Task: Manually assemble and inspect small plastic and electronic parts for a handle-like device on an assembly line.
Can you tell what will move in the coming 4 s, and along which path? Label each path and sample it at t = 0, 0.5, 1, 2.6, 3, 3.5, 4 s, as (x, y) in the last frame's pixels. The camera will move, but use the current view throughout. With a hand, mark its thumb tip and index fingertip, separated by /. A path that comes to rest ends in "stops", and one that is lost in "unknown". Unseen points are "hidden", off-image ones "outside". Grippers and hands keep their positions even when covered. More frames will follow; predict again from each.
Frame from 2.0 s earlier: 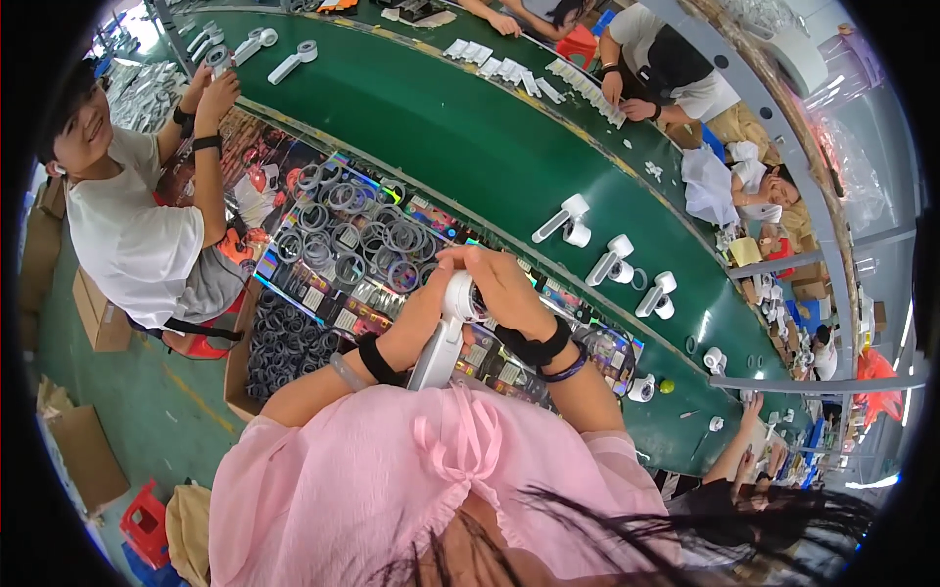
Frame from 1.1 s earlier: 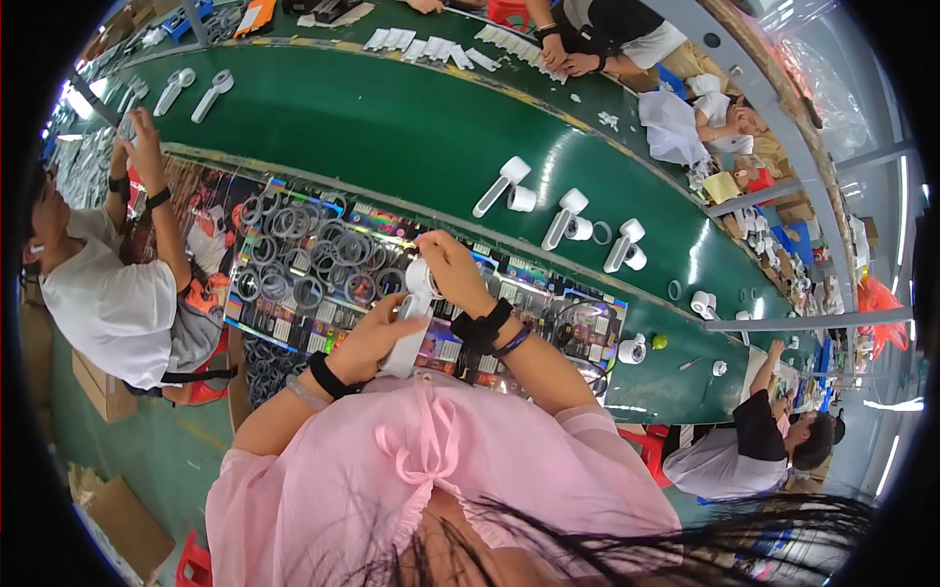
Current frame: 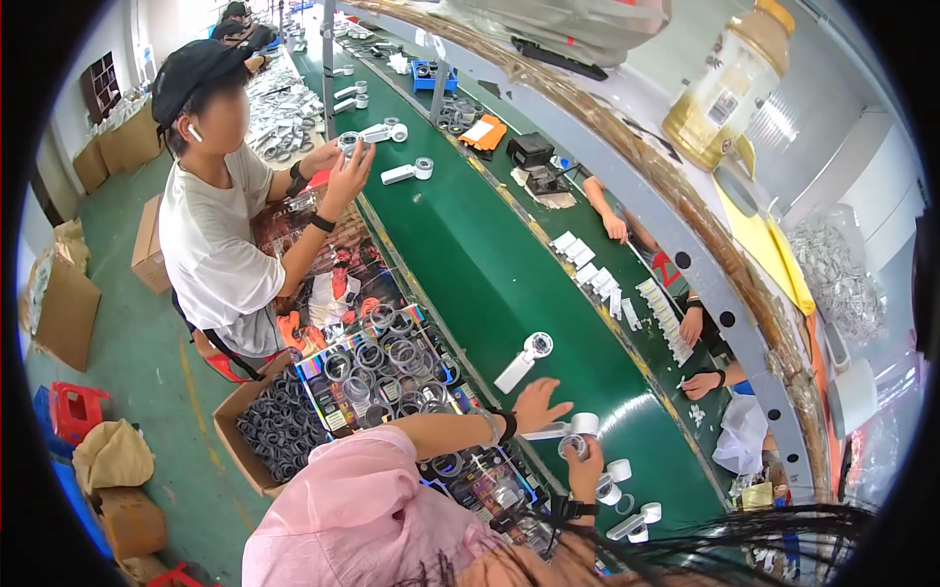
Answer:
white handheld fan body: (561, 429) (495, 472) (471, 507) (464, 547) (477, 533) (462, 534) (452, 549)
white cylindrical fan housing: (574, 448) (527, 481) (496, 506) (463, 563) (485, 544) (470, 542) (451, 550)
left hand: (567, 407)/(556, 382) (532, 435)/(536, 446) (500, 463)/(518, 477) (496, 540)/(518, 516) (505, 516)/(515, 514) (494, 516)/(509, 509) (490, 539)/(513, 519)
right hand: (567, 449)/(582, 437) (526, 487)/(556, 461) (512, 503)/(519, 478) (472, 567)/(503, 514) (495, 554)/(524, 496) (488, 549)/(505, 498) (480, 541)/(476, 515)

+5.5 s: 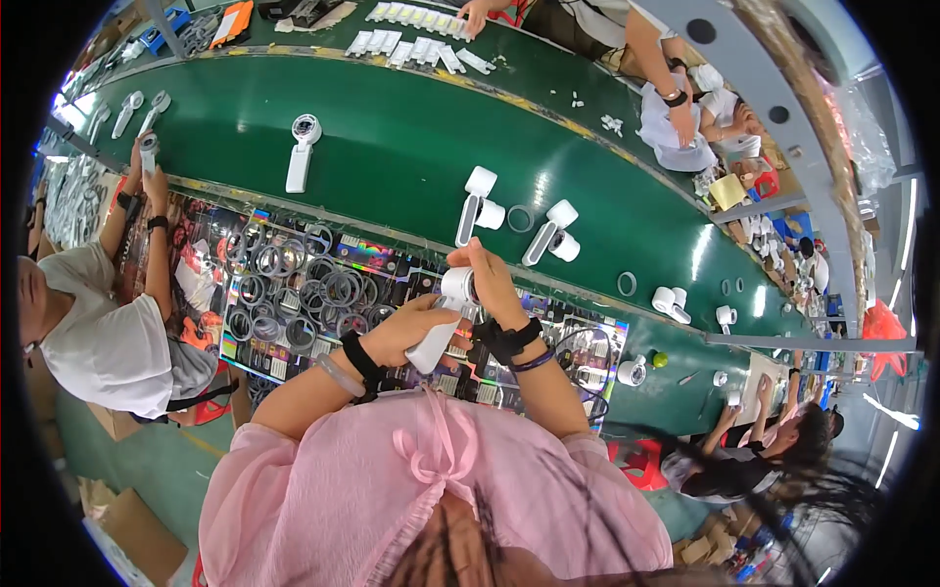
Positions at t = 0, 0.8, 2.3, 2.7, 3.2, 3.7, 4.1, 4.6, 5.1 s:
white handheld fan body: (444, 320) (380, 166) (328, 171) stops
white cylindrical fan housing: (460, 286) (385, 161) (296, 140) stops
white handheld fan body: (473, 205) (473, 205) (426, 412) (428, 397) (437, 385) (431, 393) (430, 383) (397, 239) (367, 171)
white cylindrical fan housing: (491, 216) (479, 212) (438, 392) (429, 367) (446, 356) (437, 365) (435, 357) (401, 207) (361, 149)
white cylindrical fan housing: (566, 247) (566, 247) (566, 247) (566, 247) (566, 247) (566, 247) (566, 247) (493, 221) (482, 218)
left hand: (458, 314)/(465, 308) (384, 180)/(365, 163) (404, 317)/(454, 354) (399, 313)/(445, 358) (416, 301)/(459, 347) (411, 307)/(459, 360) (415, 310)/(456, 352) (403, 212)/(407, 230) (407, 171)/(384, 148)
right hand: (477, 240)/(455, 261) (468, 221)/(493, 207) (421, 328)/(392, 304) (421, 304)/(407, 304) (439, 333)/(436, 300) (434, 342)/(420, 308) (431, 324)/(417, 310) (491, 238)/(501, 216) (480, 235)/(495, 213)

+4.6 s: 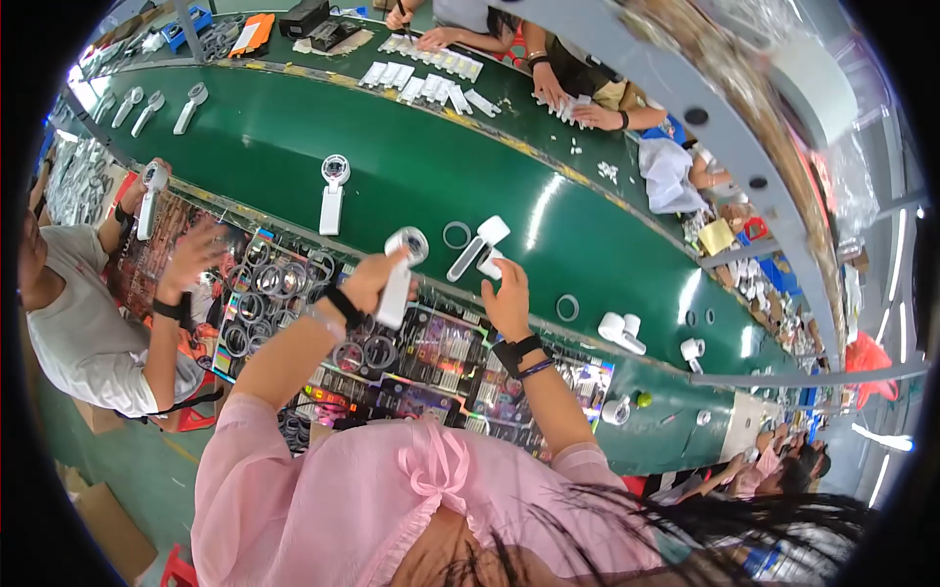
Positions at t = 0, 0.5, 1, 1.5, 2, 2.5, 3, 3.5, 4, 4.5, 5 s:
white handheld fan body: (399, 274) (375, 206) (344, 214) stops
white cylindrical fan housing: (407, 245) (372, 185) (288, 193) stops
white handheld fan body: (477, 248) (477, 248) (441, 290) (438, 370) (433, 405) (423, 393) (400, 367) (372, 362) (366, 379) (390, 397) (417, 414)
white cylindrical fan housing: (492, 264) (482, 261) (469, 306) (470, 388) (446, 407) (431, 378) (398, 328) (358, 316) (354, 378) (370, 408) (401, 421)
gray plastic ring: (457, 235) (457, 235) (457, 235) (457, 235) (457, 235) (457, 235) (457, 235) (398, 237) (422, 365) (452, 377) (469, 380)
left hand: (405, 248)/(408, 265) (412, 208)/(391, 184) (457, 287)/(461, 270) (444, 315)/(461, 335) (424, 344)/(457, 377) (419, 330)/(445, 366) (383, 300)/(424, 332) (338, 292)/(397, 319) (322, 312)/(402, 337) (342, 338)/(400, 366) (388, 366)/(428, 380)
right hand: (487, 279)/(499, 259) (476, 276)/(493, 254) (486, 311)/(483, 284) (477, 373)/(476, 318) (434, 334)/(415, 316) (433, 315)/(429, 318) (421, 248)/(428, 218) (396, 265)/(422, 202) (428, 391)/(436, 298) (488, 368)/(476, 342) (465, 361)/(448, 350)

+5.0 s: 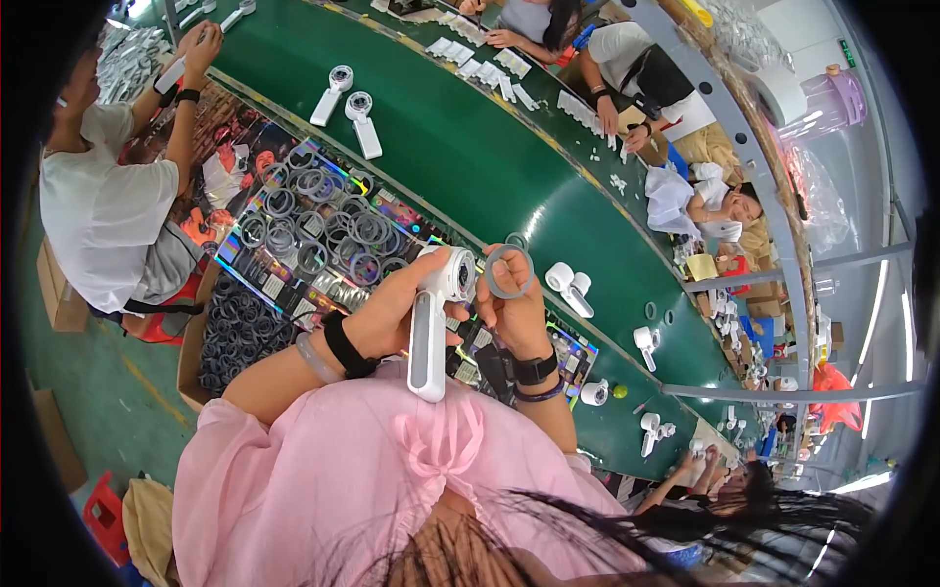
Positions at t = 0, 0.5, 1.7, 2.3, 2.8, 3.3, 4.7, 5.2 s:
white handheld fan body: (433, 320) (446, 337) (434, 341) (436, 327) (435, 329) (435, 331) (462, 331) (441, 292)
white cylindrical fan housing: (455, 274) (466, 290) (468, 304) (474, 286) (474, 289) (472, 293) (482, 290) (456, 260)
gray plastic ring: (508, 271) (521, 289) (477, 322) (495, 312) (499, 318) (494, 318) (491, 315) (458, 256)
left hand: (438, 244)/(464, 272) (454, 260)/(475, 289) (436, 274)/(498, 269) (448, 244)/(501, 261) (442, 246)/(499, 262) (438, 247)/(500, 270) (469, 328)/(466, 247) (440, 235)/(468, 270)
right hand: (504, 259)/(486, 254) (517, 288)/(502, 259) (512, 321)/(496, 282) (494, 329)/(504, 287) (486, 349)/(493, 305) (492, 328)/(509, 284) (522, 291)/(485, 247) (478, 239)/(449, 264)

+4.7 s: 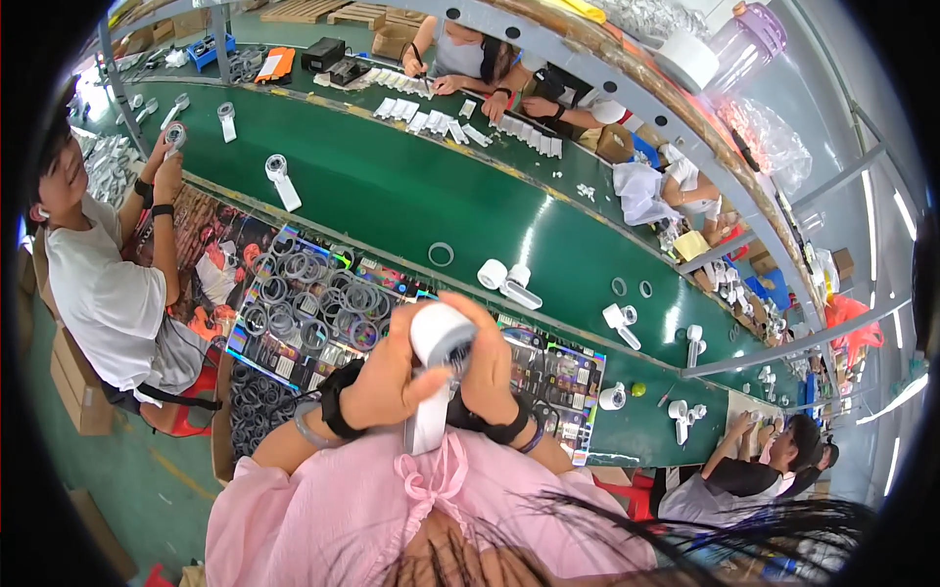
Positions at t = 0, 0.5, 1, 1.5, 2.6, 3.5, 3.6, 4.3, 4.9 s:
white handheld fan body: (436, 374) (425, 341) (446, 307) (375, 199) (329, 184) stops
white cylindrical fan housing: (444, 336) (431, 310) (454, 280) (375, 179) (331, 169) stops
gray plastic ring: (457, 355) (432, 306) (458, 277) (377, 176) (331, 168) stops
white handheld fan body: (519, 286) (519, 286) (519, 286) (493, 280) (456, 329) (436, 371) (435, 369) (417, 347) (413, 350)
white cylindrical fan housing: (492, 273) (492, 273) (492, 273) (492, 273) (438, 292) (428, 336) (427, 334) (415, 309) (424, 312)
left hand: (447, 370)/(430, 300) (414, 292)/(449, 316) (447, 323)/(454, 312) (375, 211)/(366, 206) (430, 271)/(460, 284) (415, 304)/(445, 333) (414, 301)/(443, 330) (407, 279)/(433, 305) (408, 280)/(438, 312)
right hand: (484, 328)/(448, 296) (452, 286)/(432, 314) (479, 286)/(450, 300) (495, 297)/(509, 280) (470, 292)/(475, 265) (435, 309)/(414, 297) (434, 305)/(412, 296) (413, 286)/(404, 289) (433, 332)/(428, 285)

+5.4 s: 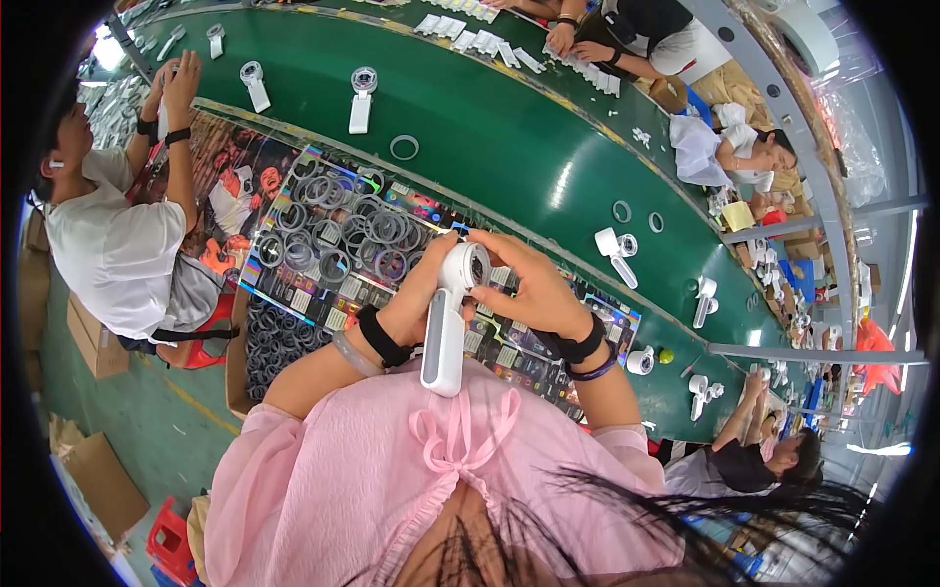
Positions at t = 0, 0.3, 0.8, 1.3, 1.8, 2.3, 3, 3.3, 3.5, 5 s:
white handheld fan body: (448, 318) (449, 331) (457, 347) (454, 346) (455, 347) (459, 348) (466, 353) (463, 356) (464, 360) (336, 288)
white cylindrical fan housing: (467, 267) (469, 280) (489, 297) (482, 295) (484, 298) (486, 297) (495, 301) (489, 303) (491, 307) (344, 254)
left hand: (451, 228)/(479, 274) (451, 242)/(482, 286) (461, 256)/(490, 288) (453, 255)/(488, 301) (455, 257)/(488, 302) (458, 258)/(490, 298) (467, 262)/(498, 292) (466, 263)/(498, 303) (469, 264)/(502, 309) (308, 235)/(335, 244)
right hand: (476, 296)/(477, 233) (476, 313)/(477, 250) (495, 337)/(511, 277) (489, 327)/(503, 273) (489, 325)/(500, 273) (486, 327)/(497, 272) (493, 332)/(512, 278) (494, 328)/(503, 273) (488, 331)/(492, 275) (363, 151)/(363, 138)

